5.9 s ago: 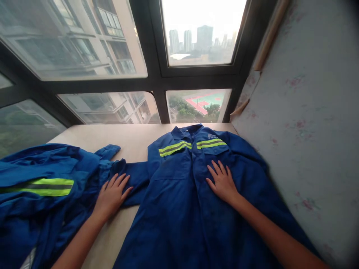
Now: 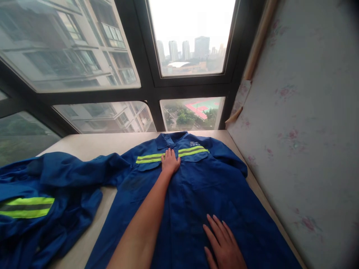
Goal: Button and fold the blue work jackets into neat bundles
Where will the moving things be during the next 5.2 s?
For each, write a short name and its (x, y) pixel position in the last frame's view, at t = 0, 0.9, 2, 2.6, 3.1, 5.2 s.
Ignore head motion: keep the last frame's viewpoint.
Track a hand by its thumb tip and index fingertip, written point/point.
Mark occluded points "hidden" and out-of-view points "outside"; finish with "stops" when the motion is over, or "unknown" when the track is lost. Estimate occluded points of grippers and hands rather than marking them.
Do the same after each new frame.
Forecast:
left hand: (179, 157)/(173, 150) (179, 161)/(174, 153) (180, 161)/(176, 152) (179, 160)/(175, 151) (187, 165)/(186, 156) unknown

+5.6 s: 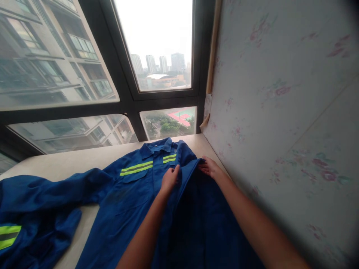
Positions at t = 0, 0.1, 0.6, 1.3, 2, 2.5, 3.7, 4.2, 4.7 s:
blue work jacket with reflective chest stripes: (160, 209) (159, 206) (164, 201) (165, 213) (161, 224) (164, 222) (168, 217) (171, 219) (167, 213)
left hand: (180, 163)/(178, 168) (181, 159)/(177, 161) (179, 149)/(177, 149) (198, 225)/(198, 216) (203, 262)/(195, 236) outside/(222, 268) outside/(234, 265) outside/(248, 256) unknown
right hand: (202, 158)/(199, 163) (200, 160)/(199, 161) (212, 161)/(213, 158) (200, 213)/(198, 214) (238, 254)/(227, 237) (244, 268)/(236, 251) (210, 164)/(211, 159) (213, 162)/(213, 151) (202, 163)/(200, 158)

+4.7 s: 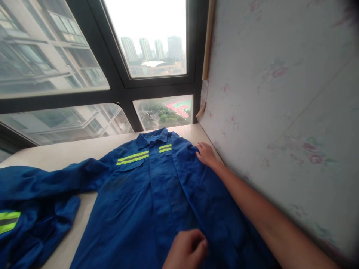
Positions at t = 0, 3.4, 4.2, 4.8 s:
blue work jacket with reflective chest stripes: (162, 198) (155, 205) (163, 196) (161, 191)
right hand: (197, 152)/(195, 147) (182, 166)/(183, 163) (150, 260)/(148, 253) (127, 151)/(131, 148)

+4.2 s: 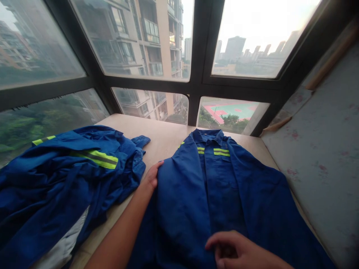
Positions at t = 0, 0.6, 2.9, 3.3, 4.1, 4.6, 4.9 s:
blue work jacket with reflective chest stripes: (216, 198) (213, 192) (220, 216) (219, 215) (214, 186) stops
left hand: (165, 162)/(169, 163) (163, 162)/(167, 164) (138, 266)/(134, 247) outside/(132, 253) (172, 215)/(174, 196) (181, 186)/(179, 173) (177, 227)/(180, 209)
right hand: (218, 264)/(207, 250) (188, 139)/(190, 137) outside outside (238, 216)/(235, 198) (231, 184)/(232, 173) unknown

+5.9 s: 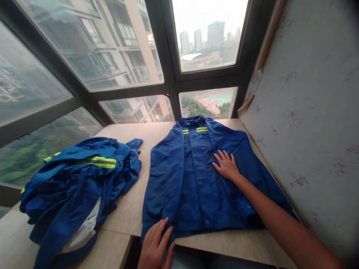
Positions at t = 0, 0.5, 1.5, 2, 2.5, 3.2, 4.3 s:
left hand: (171, 243)/(175, 229) (172, 229)/(180, 217) (200, 214)/(204, 198) (238, 235)/(242, 216) (257, 249)/(260, 233) (262, 248)/(267, 252) (297, 254)/(282, 233)

